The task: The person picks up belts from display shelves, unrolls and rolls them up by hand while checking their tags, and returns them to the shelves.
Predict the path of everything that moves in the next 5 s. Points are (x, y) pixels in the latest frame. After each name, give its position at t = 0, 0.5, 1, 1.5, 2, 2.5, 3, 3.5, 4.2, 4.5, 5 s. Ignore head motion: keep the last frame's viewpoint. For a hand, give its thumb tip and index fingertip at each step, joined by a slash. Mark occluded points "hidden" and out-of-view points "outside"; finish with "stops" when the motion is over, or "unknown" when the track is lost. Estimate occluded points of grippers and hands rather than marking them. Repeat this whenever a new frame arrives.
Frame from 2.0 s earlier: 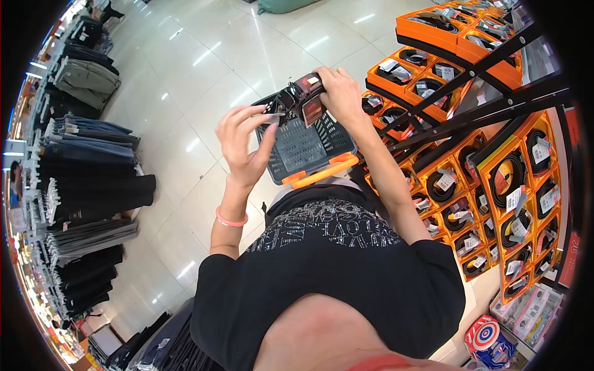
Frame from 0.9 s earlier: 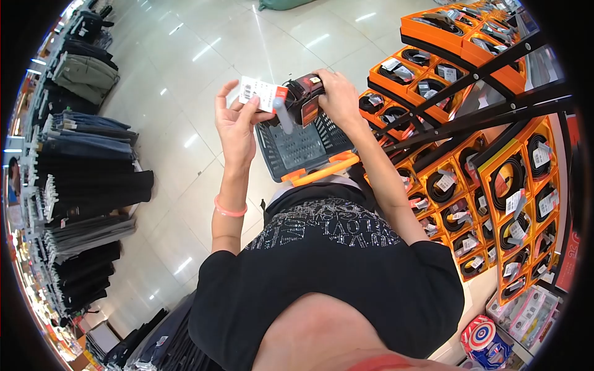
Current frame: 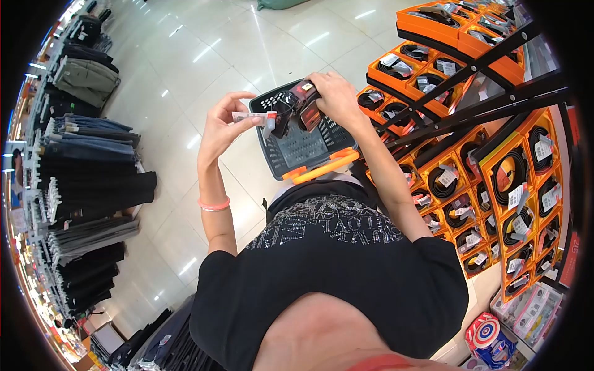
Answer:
black belt with dark buckle and tags: (296, 106) (296, 121) (305, 125) (298, 140) (285, 132) (274, 128) (269, 114) (264, 102) (283, 104) (287, 106) (291, 116)
left hand: (257, 118)/(252, 99) (261, 119)/(259, 116) (270, 133)/(272, 135) (292, 131)/(292, 74) (275, 118)/(292, 101) (265, 113)/(265, 101) (260, 100)/(255, 94) (248, 102)/(250, 91) (276, 108)/(271, 100) (286, 120)/(279, 101) (296, 132)/(296, 98)
right hand: (319, 96)/(312, 84) (315, 104)/(297, 93) (310, 106)/(296, 94) (293, 122)/(276, 115) (294, 113)/(280, 87) (293, 122)/(279, 117) (300, 121)/(290, 113) (281, 135)/(278, 130) (298, 123)/(296, 95) (304, 122)/(300, 99) (308, 132)/(301, 112)

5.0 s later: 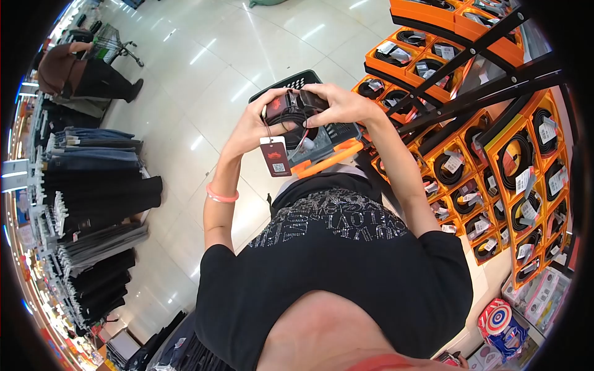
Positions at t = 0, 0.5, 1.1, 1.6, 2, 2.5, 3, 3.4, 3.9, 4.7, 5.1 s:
black belt with dark buckle and tags: (290, 111) (276, 99) (277, 99) (276, 99) (278, 99) (283, 97) (285, 108) (288, 111) (301, 129) (307, 135) (308, 135)
left hand: (296, 127)/(293, 92) (275, 107)/(259, 84) (277, 106)/(260, 85) (272, 107)/(256, 85) (275, 107)/(258, 86) (282, 113)/(265, 88) (287, 119)/(275, 91) (287, 121)/(280, 91) (292, 139)/(286, 99) (297, 121)/(300, 103) (301, 117)/(302, 108)
right hand: (308, 126)/(300, 106) (310, 107)/(310, 96) (289, 138)/(284, 122) (288, 130)/(299, 111) (286, 126)/(298, 112) (286, 123)/(297, 101) (284, 115)/(301, 93) (300, 115)/(297, 91) (310, 106)/(296, 92) (314, 102)/(300, 85) (303, 99)/(291, 77)

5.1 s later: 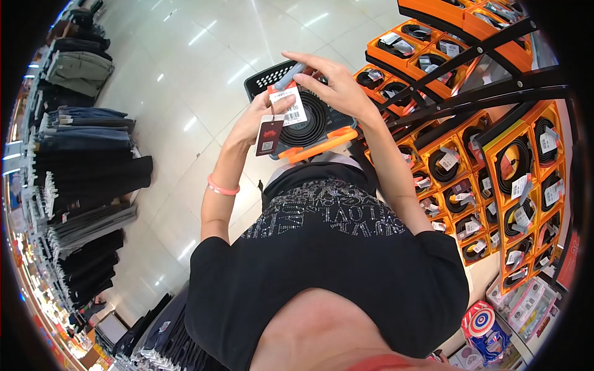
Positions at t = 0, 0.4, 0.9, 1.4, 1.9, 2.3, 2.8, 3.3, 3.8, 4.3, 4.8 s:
black belt with dark buckle and tags: (301, 117) (292, 109) (282, 92) (280, 89) (284, 101) (287, 106) (289, 109) (283, 104) (279, 107) (282, 121) (297, 129)
left hand: (295, 98)/(297, 90) (283, 87)/(286, 86) (268, 78)/(270, 80) (265, 81)/(266, 82) (270, 89)/(273, 81) (274, 97)/(277, 82) (263, 101)/(277, 85) (266, 108)/(270, 88) (269, 102)/(269, 88) (270, 112)/(275, 97) (288, 119)/(294, 103)
right hand: (298, 80)/(287, 57) (298, 95)/(302, 85) (265, 123)/(274, 99) (265, 117)/(266, 102) (286, 102)/(287, 94) (287, 92)/(291, 92) (293, 80)/(295, 81) (291, 103)/(292, 101) (283, 104)/(288, 99) (295, 98)/(290, 84) (304, 138)/(309, 100)

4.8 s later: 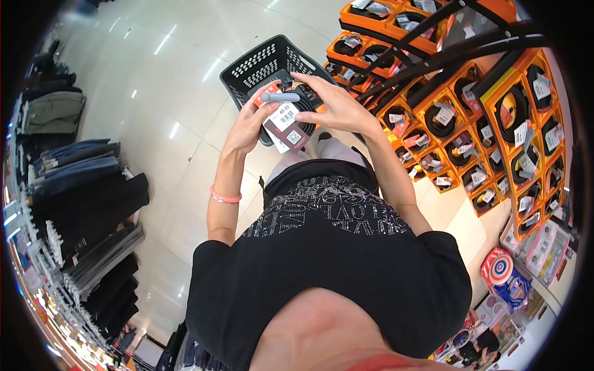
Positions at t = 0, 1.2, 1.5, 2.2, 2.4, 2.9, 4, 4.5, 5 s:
black belt with dark buckle and tags: (288, 111) (396, 216) (384, 195) (392, 141) (391, 135) (389, 138) (434, 162) (436, 162) (428, 160)
left hand: (276, 103)/(279, 84) (393, 210)/(386, 195) (384, 194)/(378, 181) (385, 146)/(382, 136) (384, 141)/(384, 131) (385, 146)/(382, 135) (384, 170)/(385, 165) (384, 175)/(384, 170) (382, 175)/(380, 170)
right hand: (298, 119)/(295, 78) (398, 217)/(394, 194) (385, 199)/(385, 184) (390, 144)/(396, 145) (390, 140)/(397, 141) (391, 145)/(399, 140) (432, 167)/(431, 168) (436, 163)/(434, 167) (427, 157)/(428, 156)

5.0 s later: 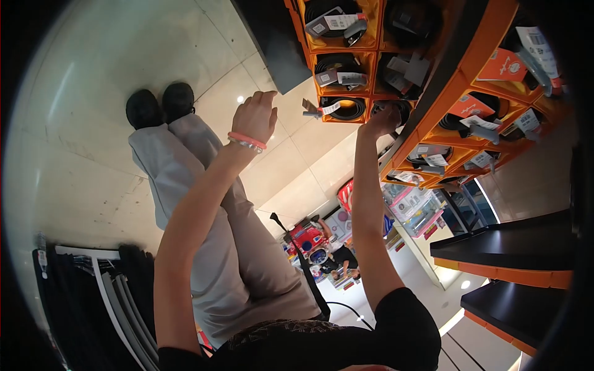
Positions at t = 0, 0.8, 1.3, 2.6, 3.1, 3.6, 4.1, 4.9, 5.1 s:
black belt with silver-edged emblem buckle: (401, 73) (401, 73) (401, 75) (376, 113) (339, 365) hidden hidden hidden hidden
left hand: (274, 109)/(274, 93) (190, 172)/(185, 162) (195, 169)/(191, 160) (201, 181)/(194, 170) outside unknown
right hand: (389, 104)/(390, 102) (390, 81)/(378, 88) (391, 78)/(383, 78) (365, 114)/(358, 115) (333, 243)/(329, 219) unknown

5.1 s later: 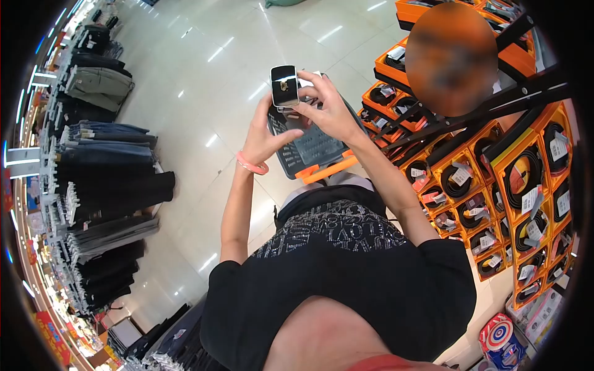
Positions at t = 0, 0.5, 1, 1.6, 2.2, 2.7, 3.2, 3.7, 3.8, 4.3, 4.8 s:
black belt with silver-edged emblem buckle: (289, 98) (282, 97) (285, 108) (269, 98) (282, 109) (268, 106) (277, 101) (271, 91) (277, 91) (280, 95) (269, 91)
left hand: (301, 133)/(280, 90) (296, 96)/(277, 67) (262, 78)/(268, 76) (238, 79)/(260, 80) (230, 94)/(225, 85) (242, 103)/(246, 82) (254, 113)/(250, 80) (228, 81)/(229, 67) (253, 86)/(254, 66) (260, 89)/(276, 72) (254, 83)/(258, 69)
right hand: (295, 105)/(297, 73) (291, 103)/(286, 74) (292, 108)/(276, 81) (277, 78)/(277, 67) (271, 93)/(281, 105) (274, 92)/(280, 104) (265, 80)/(270, 89) (287, 90)/(295, 101) (273, 89)/(278, 93) (273, 95)/(279, 94) (280, 88)/(281, 79)

